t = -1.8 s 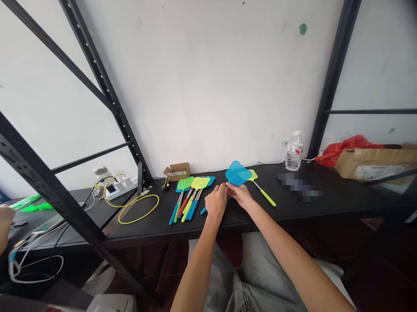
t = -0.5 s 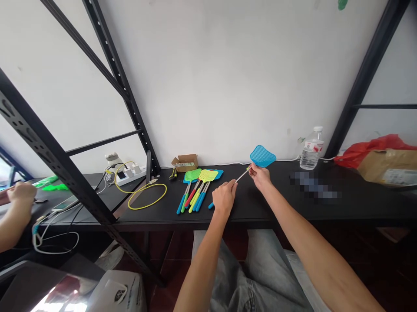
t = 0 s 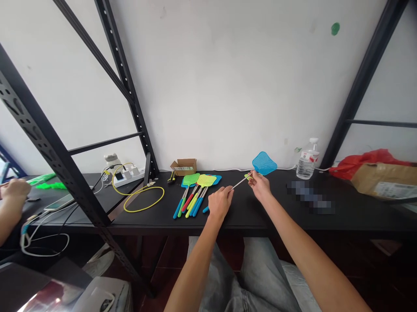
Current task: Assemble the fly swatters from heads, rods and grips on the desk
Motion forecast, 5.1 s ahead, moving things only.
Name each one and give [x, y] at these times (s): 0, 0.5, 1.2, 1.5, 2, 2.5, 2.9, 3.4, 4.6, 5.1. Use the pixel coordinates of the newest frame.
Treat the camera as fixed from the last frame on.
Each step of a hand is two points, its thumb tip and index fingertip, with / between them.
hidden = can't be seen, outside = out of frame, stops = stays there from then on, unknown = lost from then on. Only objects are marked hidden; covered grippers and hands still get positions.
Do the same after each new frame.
left hand: [233, 191]/[232, 188] [233, 191]/[232, 188] [232, 195]/[228, 196] [227, 198]/[223, 199] [228, 191]/[226, 190] [233, 191]/[232, 187] [232, 192]/[231, 189] [225, 195]/[224, 193] [232, 193]/[226, 195] [228, 194]/[222, 196]
right hand: [250, 170]/[250, 173] [234, 184]/[232, 188] [240, 179]/[237, 185] [242, 178]/[237, 184] [245, 177]/[240, 181] [236, 181]/[233, 189] [240, 179]/[236, 186] [244, 177]/[238, 185] [233, 184]/[230, 190] [236, 181]/[231, 188]

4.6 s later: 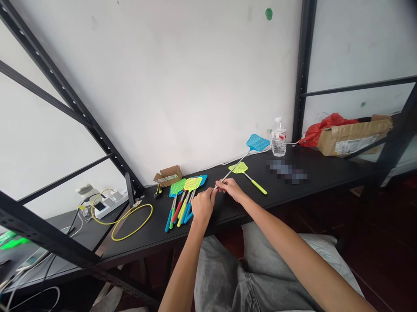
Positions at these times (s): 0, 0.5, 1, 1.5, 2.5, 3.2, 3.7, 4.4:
blue fly swatter: [227, 176] [225, 178] [218, 185] [211, 188] [214, 187] [212, 188] [215, 186] [224, 179]
left hand: [216, 191]/[213, 194] [213, 193]/[210, 196] [201, 201]/[199, 201] [187, 209]/[185, 207] [161, 227]/[160, 223] [155, 235]/[154, 229] [171, 220]/[171, 214] [192, 208]/[191, 204]
right hand: [216, 182]/[215, 188] [218, 179]/[216, 186] [219, 176]/[217, 184] [222, 174]/[219, 182] [230, 170]/[226, 177] [227, 172]/[224, 179] [224, 173]/[222, 180] [230, 169]/[227, 176]

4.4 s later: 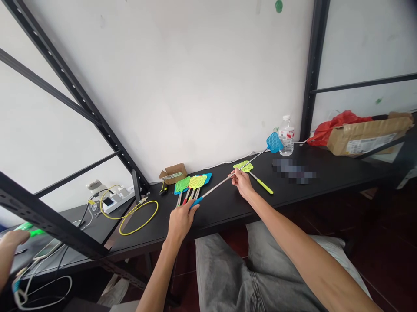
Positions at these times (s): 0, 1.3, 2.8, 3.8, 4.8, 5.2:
blue fly swatter: [229, 177] [234, 170] [223, 169] [221, 171] [219, 174] [218, 175]
left hand: [197, 205]/[196, 202] [215, 198]/[213, 208] [211, 197]/[210, 209] stops
right hand: [235, 167]/[232, 174] [227, 175]/[223, 181] [220, 160]/[225, 160] [241, 134]/[240, 136] [230, 152]/[234, 151] [229, 155]/[232, 154]

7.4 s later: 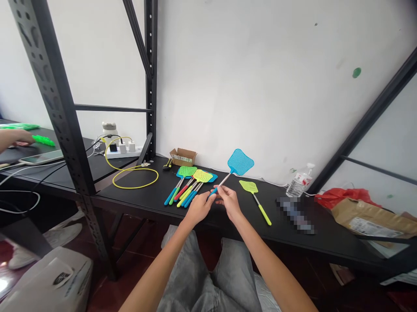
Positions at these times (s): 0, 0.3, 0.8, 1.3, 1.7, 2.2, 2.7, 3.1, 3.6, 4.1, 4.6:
blue fly swatter: [227, 177] [240, 173] [254, 184] [254, 195] stops
left hand: [215, 195]/[212, 204] [218, 197]/[215, 204] [218, 198]/[215, 205] [217, 199]/[216, 204] [217, 199]/[216, 204] [217, 199]/[216, 203] [217, 199]/[215, 204] [216, 200]/[216, 204] [204, 190]/[202, 190] [196, 189]/[190, 190] [195, 188]/[189, 189]
right hand: [220, 186]/[216, 187] [231, 181]/[228, 181] [255, 191]/[255, 192] [255, 198]/[257, 199] [257, 203]/[257, 201] [259, 207]/[257, 201] [258, 203]/[256, 197] [251, 204]/[250, 199] [246, 210]/[243, 208] stops

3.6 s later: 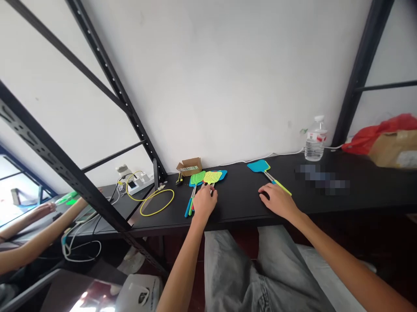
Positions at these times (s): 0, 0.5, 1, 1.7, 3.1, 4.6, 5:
yellow-green fly swatter: [207, 185] [204, 187] [206, 187] [217, 180] [244, 183] [244, 184] [240, 187]
left hand: [215, 192]/[214, 192] [208, 192]/[204, 196] [208, 192]/[203, 194] [220, 183]/[218, 180] [240, 189]/[239, 189] [239, 190]/[237, 195] [235, 195]/[232, 200]
right hand: [262, 194]/[260, 193] [262, 194]/[259, 193] [263, 193]/[260, 193] [261, 192]/[258, 192] [244, 179]/[243, 181] [246, 177]/[245, 180] [248, 177]/[246, 180]

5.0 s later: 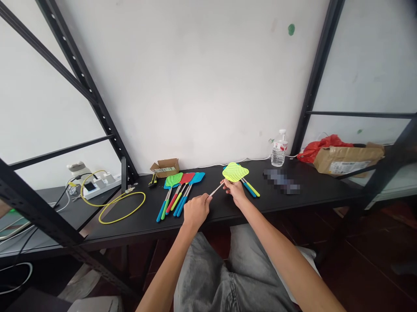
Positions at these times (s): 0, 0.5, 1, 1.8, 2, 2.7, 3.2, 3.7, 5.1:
yellow-green fly swatter: [216, 190] [212, 194] [210, 197] [213, 191] [220, 186] [221, 186] [223, 182] [221, 182] [205, 191]
left hand: [210, 197]/[208, 202] [205, 203]/[201, 209] [198, 209]/[194, 217] [201, 203]/[199, 206] [213, 197]/[212, 193] [220, 190]/[217, 192] [218, 188]/[216, 189] [216, 189]/[213, 191] [191, 201]/[189, 199]

